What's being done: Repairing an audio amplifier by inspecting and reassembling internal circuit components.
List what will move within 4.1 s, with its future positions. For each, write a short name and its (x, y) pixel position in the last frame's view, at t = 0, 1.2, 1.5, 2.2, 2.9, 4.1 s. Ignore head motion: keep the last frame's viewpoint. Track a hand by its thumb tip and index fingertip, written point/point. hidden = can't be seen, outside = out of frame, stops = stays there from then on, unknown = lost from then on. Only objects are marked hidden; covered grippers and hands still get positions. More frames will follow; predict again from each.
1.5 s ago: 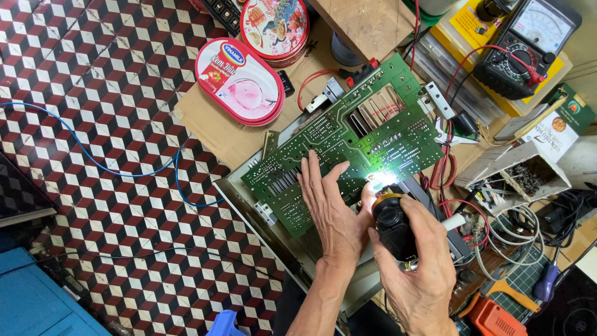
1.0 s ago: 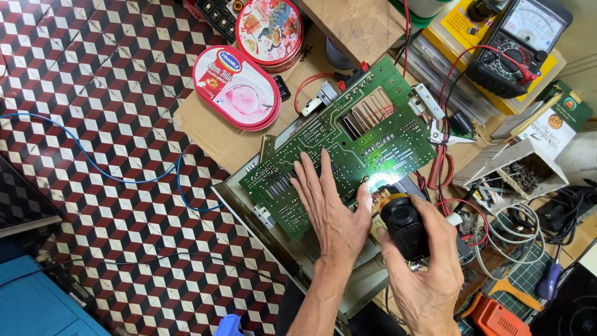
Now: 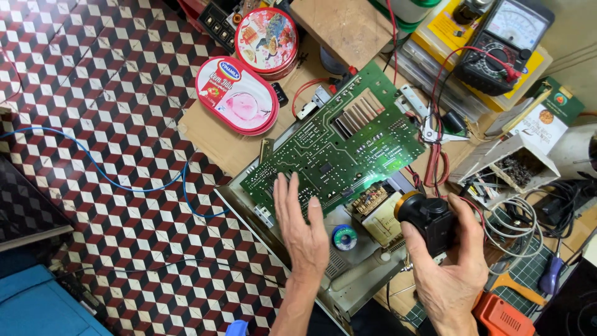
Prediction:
black flashlight with gold rim: (427, 220) (546, 332) (524, 271) (542, 289) stops
green circuit board with heatsink: (336, 152) (336, 152) (336, 152) (336, 152) (336, 152) (323, 162)
left hand: (313, 200)/(293, 174) (275, 245)/(275, 224) (240, 267)/(237, 247) (244, 223)/(249, 210) (250, 133)/(262, 134) (300, 130)/(314, 133)
right hand: (407, 228)/(452, 197) outside/(562, 330) (513, 264)/(544, 275) (519, 290)/(552, 299) (330, 241)/(342, 233) (347, 186)/(354, 186)

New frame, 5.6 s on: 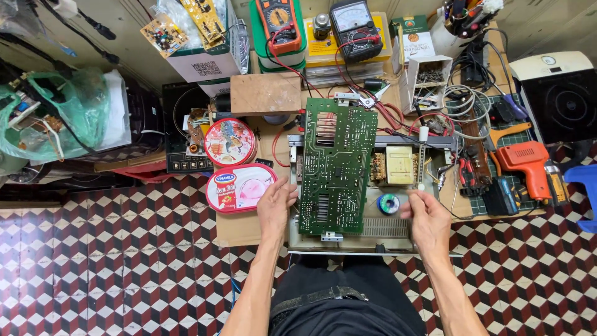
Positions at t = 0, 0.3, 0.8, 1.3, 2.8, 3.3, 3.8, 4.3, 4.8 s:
green circuit board with heatsink: (337, 169) (337, 169) (337, 169) (337, 169) (337, 169) (337, 171) (339, 172) (351, 165) (358, 167)
green and blue solder spool: (388, 203) (388, 203) (388, 203) (387, 199) (377, 107) (382, 112) stops
left hand: (285, 185)/(286, 179) (282, 185)/(291, 186) (299, 202)/(300, 199) (297, 207)/(298, 203) (283, 213)/(280, 207) (311, 170)/(311, 161) (313, 166)/(315, 157) (339, 155)/(342, 143) (351, 157)/(358, 146)
right hand: (413, 195)/(406, 193) (425, 222)/(413, 230) (372, 211)/(376, 197) (377, 208)/(380, 203) (397, 110)/(403, 99) (351, 188)/(365, 173) (359, 183)/(364, 172) (371, 190)/(368, 183) (364, 199)/(360, 188)

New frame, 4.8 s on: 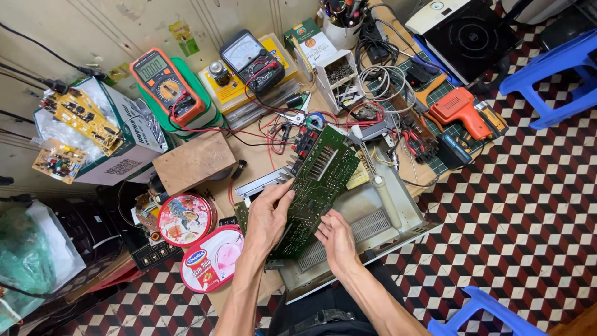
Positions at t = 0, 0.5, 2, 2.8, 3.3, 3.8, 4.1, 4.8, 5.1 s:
green circuit board with heatsink: (306, 194) (310, 195) (305, 206) (306, 215) (312, 207) (304, 202) stops
beige soldering iron: (381, 187) (381, 187) (381, 187) (408, 157) (395, 88) (354, 107) (360, 104) stops
left hand: (291, 194)/(294, 179) (318, 207)/(325, 194) (314, 229)/(325, 206) (316, 234)/(322, 212) (328, 231)/(329, 204) (317, 257)/(303, 248) (337, 233)/(326, 230) (317, 250)/(307, 238) (316, 231)/(303, 226)
right hand: (328, 217)/(321, 206) (329, 222)/(322, 223) (405, 223)/(398, 215) (409, 173)/(405, 165) (416, 95)/(409, 87) (367, 106)/(366, 92) (388, 135)/(383, 125) (376, 201)/(372, 194) (378, 212)/(375, 204)

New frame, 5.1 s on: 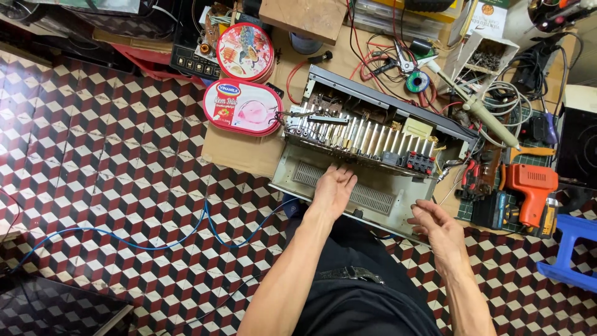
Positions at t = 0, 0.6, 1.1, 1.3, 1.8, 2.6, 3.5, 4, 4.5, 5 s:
left hand: (345, 177)/(332, 164) (351, 171)/(333, 163) (352, 182)/(341, 167) (350, 184)/(335, 171) (346, 179)/(327, 169) (271, 143)/(274, 141) (278, 131)/(277, 137) (275, 130)/(274, 138) (253, 137)/(257, 140) (248, 141)/(256, 138)
right hand: (417, 210)/(416, 203) (411, 225)/(413, 218) (407, 222)/(406, 215) (408, 220)/(406, 213) (420, 210)/(413, 204) (444, 194)/(422, 192) (442, 193)/(421, 192) (444, 194)/(422, 192) (449, 193)/(426, 190) (462, 194)/(439, 191)

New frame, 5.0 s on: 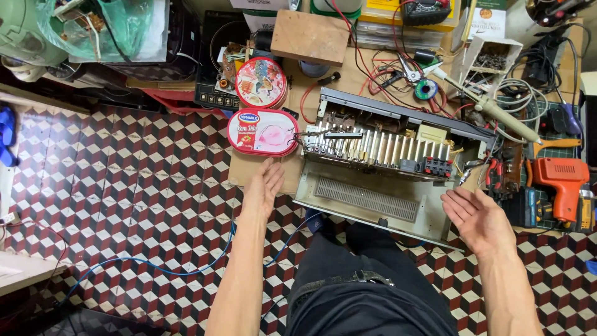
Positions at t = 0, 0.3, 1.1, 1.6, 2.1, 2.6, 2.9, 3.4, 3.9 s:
green circuit board with heatsink: (377, 152) (377, 152) (372, 166) (374, 180) (377, 199) (381, 201) (381, 197) stops
left hand: (265, 163)/(272, 159) (275, 157)/(281, 160) (300, 152)/(306, 157) (302, 166)/(306, 162) (301, 186)/(308, 176) (314, 162)/(317, 169) (316, 161)/(319, 170) (321, 165)/(318, 178) (331, 172)/(316, 173)
right hand: (479, 189)/(456, 190) (479, 179)/(460, 182) (450, 174)/(436, 179) (450, 189)/(440, 186) (461, 198)/(447, 198) (454, 208)/(450, 205) (454, 203)/(448, 198) (457, 195)/(449, 194) (457, 191)/(449, 190)

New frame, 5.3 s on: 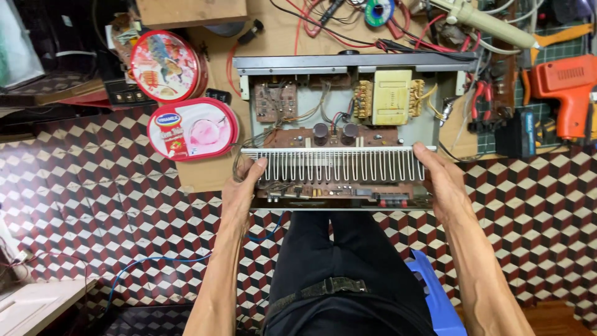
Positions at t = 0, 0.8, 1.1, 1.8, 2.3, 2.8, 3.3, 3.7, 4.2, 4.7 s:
green circuit board with heatsink: (338, 167) (334, 169) (336, 165) (339, 160) (336, 158) (332, 159) (337, 158) (338, 159) (336, 157) (329, 156)
left hand: (259, 163)/(262, 162) (254, 169)/(253, 158) (255, 171)/(252, 158) (263, 177)/(256, 152) (265, 176)/(250, 150) (264, 180)/(247, 152) (266, 181)/(249, 155) (265, 184)/(247, 159) (265, 180)/(249, 155) (262, 184)/(243, 158)
right hand: (418, 148)/(407, 154) (423, 166)/(417, 163) (427, 165)/(422, 157) (423, 171)/(427, 150) (418, 169)/(419, 144) (418, 166)/(417, 143) (420, 169)/(421, 143) (421, 168)/(422, 142) (417, 165)/(423, 139) (416, 162)/(416, 133)

